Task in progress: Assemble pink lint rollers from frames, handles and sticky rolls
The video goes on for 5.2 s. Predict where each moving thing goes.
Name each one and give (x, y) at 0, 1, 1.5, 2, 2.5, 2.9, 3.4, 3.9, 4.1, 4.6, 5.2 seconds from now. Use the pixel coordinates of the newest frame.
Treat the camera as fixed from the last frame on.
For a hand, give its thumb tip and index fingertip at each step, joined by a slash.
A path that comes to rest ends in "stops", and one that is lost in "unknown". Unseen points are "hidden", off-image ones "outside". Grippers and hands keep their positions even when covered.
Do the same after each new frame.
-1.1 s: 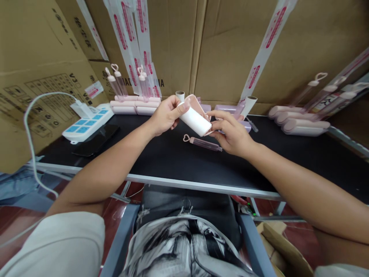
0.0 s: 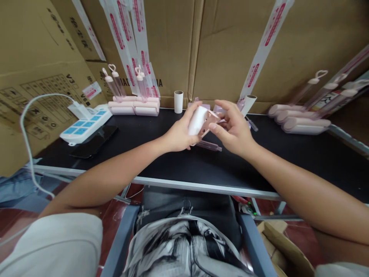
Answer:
white sticky roll: (197, 121) (203, 131) (200, 127) (206, 127) (214, 113) (218, 120) (239, 103) (239, 105) (235, 108) (231, 111) (229, 113)
pink lint roller frame: (208, 123) (209, 139) (210, 132) (211, 135) (212, 124) (211, 127) (228, 107) (228, 109) (224, 111) (220, 115) (219, 116)
translucent pink handle with heart loop: (206, 145) (206, 145) (206, 145) (206, 145) (206, 145) (206, 145) (203, 133) (202, 120) (201, 121) stops
left hand: (204, 140)/(201, 102) (199, 152)/(215, 113) (197, 148)/(213, 111) (202, 144)/(209, 105) (203, 123)/(198, 105) (201, 120)/(195, 103) (198, 135)/(199, 133) (200, 125)/(201, 120) (199, 124)/(200, 121) (197, 125)/(200, 121) (198, 126)/(199, 124)

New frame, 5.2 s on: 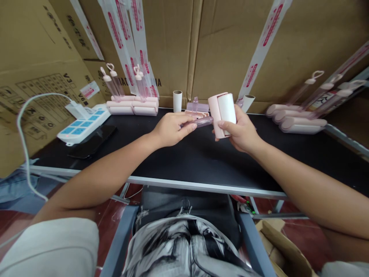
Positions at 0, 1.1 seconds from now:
white sticky roll: (227, 112) (217, 124)
pink lint roller frame: (217, 116) (207, 124)
translucent pink handle with heart loop: (198, 122) (187, 124)
left hand: (196, 126)/(198, 124) (191, 131)/(188, 127)
right hand: (214, 123)/(219, 110) (230, 133)/(226, 117)

